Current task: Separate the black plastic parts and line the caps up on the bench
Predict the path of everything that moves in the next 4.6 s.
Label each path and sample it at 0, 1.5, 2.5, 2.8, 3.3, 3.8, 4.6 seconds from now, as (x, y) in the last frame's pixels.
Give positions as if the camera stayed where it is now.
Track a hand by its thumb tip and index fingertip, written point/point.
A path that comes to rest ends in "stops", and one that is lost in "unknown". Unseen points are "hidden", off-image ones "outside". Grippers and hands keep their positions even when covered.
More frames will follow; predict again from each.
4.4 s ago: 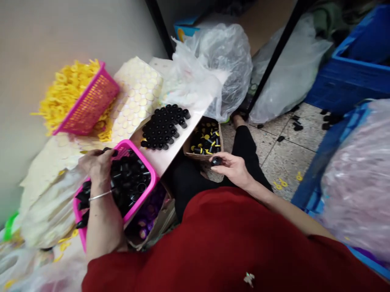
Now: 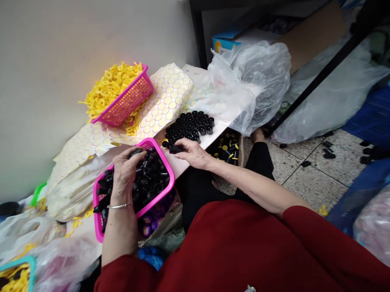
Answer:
black plastic cap: (175, 149) (285, 178) (215, 132) (216, 134) hidden hidden hidden
black tapered plastic part: (136, 152) (277, 167) hidden hidden hidden hidden hidden
black plastic cap: hidden hidden hidden hidden (166, 177) (184, 172) (191, 167)
black tapered plastic part: hidden hidden hidden hidden hidden (147, 172) (181, 169)
left hand: (147, 152)/(145, 149) (281, 161)/(273, 154) (118, 177)/(115, 177) (120, 170)/(118, 174) (182, 182)/(176, 172) (149, 175)/(150, 170) (188, 173)/(187, 165)
right hand: (173, 155)/(173, 148) (275, 178)/(274, 167) (212, 135)/(213, 131) (212, 137)/(214, 131) (172, 183)/(168, 170) (186, 179)/(187, 169) (190, 173)/(186, 163)

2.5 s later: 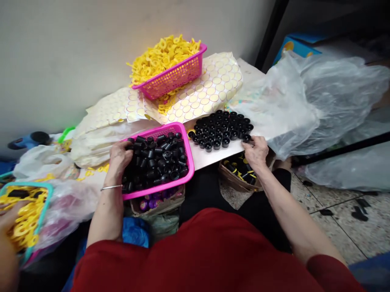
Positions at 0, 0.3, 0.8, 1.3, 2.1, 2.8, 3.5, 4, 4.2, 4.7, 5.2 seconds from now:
black plastic cap: hidden hidden (201, 172) (215, 172) (229, 172) (230, 166) (255, 133) stops
black tapered plastic part: hidden hidden hidden (166, 153) (209, 167) hidden hidden hidden hidden hidden hidden
black tapered plastic part: hidden hidden hidden hidden hidden hidden hidden (169, 153) (159, 154) (163, 178) hidden
left hand: (138, 147)/(135, 146) (142, 141)/(139, 144) (204, 179)/(202, 167) (167, 157)/(169, 152) (214, 174)/(216, 165) (220, 181)/(223, 159) (180, 156)/(180, 147) (167, 152)/(170, 147) (161, 145)/(165, 150) (169, 187)/(169, 177) (156, 169)/(156, 168)
right hand: (243, 142)/(245, 138) (242, 143)/(247, 138) (195, 177)/(194, 161) (207, 178)/(210, 167) (217, 174)/(215, 162) (224, 170)/(222, 160) (250, 135)/(256, 130) (250, 138)/(255, 128) (250, 140)/(257, 128) (246, 165)/(248, 161) (226, 169)/(226, 165)

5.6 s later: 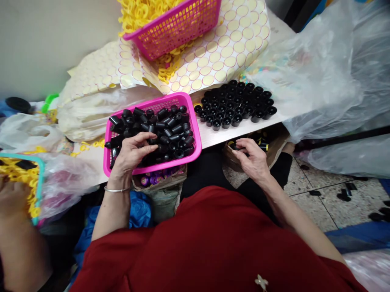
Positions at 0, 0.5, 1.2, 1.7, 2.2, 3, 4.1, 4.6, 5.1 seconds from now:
black plastic cap: hidden hidden hidden hidden (155, 145) (257, 165) (252, 119) hidden hidden
left hand: (159, 148)/(158, 142) (143, 141)/(135, 129) (150, 135)/(148, 129) (161, 159)/(160, 158) (159, 150)/(155, 147) (248, 127)/(243, 151) (181, 116)/(179, 115) (182, 118)/(190, 112) (189, 125)/(188, 119)
right hand: (234, 150)/(234, 147) (238, 151)/(238, 148) (238, 154)/(238, 151) (237, 158)/(237, 155) (235, 156)/(234, 153) (254, 173)/(259, 160) (247, 122)/(252, 116) (238, 136)/(240, 132) (227, 137)/(228, 134)

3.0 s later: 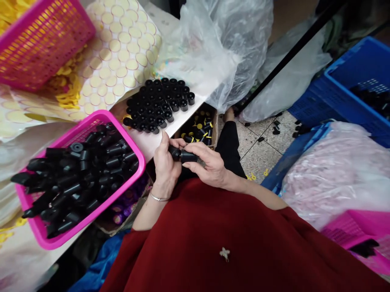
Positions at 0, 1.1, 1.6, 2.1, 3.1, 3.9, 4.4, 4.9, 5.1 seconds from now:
black plastic cap: (186, 156) (181, 112) hidden hidden hidden hidden hidden hidden hidden
black plastic cap: hidden hidden hidden hidden (148, 114) (156, 129) (158, 127) stops
black tapered plastic part: hidden hidden hidden hidden (127, 127) (138, 115) (146, 116) (152, 121) hidden
left hand: (163, 128)/(175, 148) (101, 144)/(99, 143) (113, 142)/(121, 131) (124, 145)/(121, 139) (122, 131)/(116, 127) (136, 113)/(135, 110) (146, 115)/(144, 109) (158, 125)/(154, 117) (169, 140)/(161, 126)
right hand: (185, 164)/(182, 152) (179, 116)/(180, 109) (176, 132)/(175, 129) (164, 139)/(163, 137) (144, 126)/(142, 114) (152, 140)/(157, 130) (153, 139)/(156, 129) (152, 138)/(159, 123) (158, 135)/(159, 121)

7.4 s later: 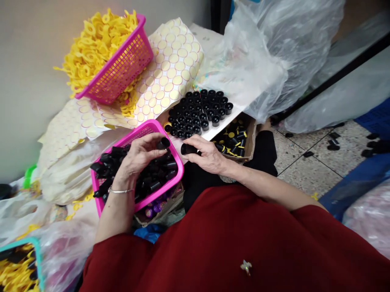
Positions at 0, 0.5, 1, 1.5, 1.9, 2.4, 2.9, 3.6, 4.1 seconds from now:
black plastic cap: (188, 149) (188, 148) (194, 144) (233, 114) (233, 106) stops
black tapered plastic part: (164, 144) (175, 136) (185, 141) hidden hidden hidden hidden hidden hidden
black capped plastic part: hidden hidden hidden hidden hidden hidden hidden (136, 148) (147, 143)
left hand: (167, 151)/(166, 137) (178, 134)/(173, 137) (193, 143)/(188, 133) (162, 137)/(158, 131) (151, 146)/(152, 140) (154, 157)/(161, 149) (155, 159)/(162, 151) (145, 153)/(145, 144) (144, 156)/(152, 134)
right hand: (184, 156)/(181, 145) (182, 155)/(181, 145) (188, 149)/(186, 137) (231, 116)/(231, 110) (228, 111)/(231, 102) (232, 124)/(237, 114) (231, 143)/(234, 137) (229, 144)/(230, 141) (155, 147)/(146, 137)

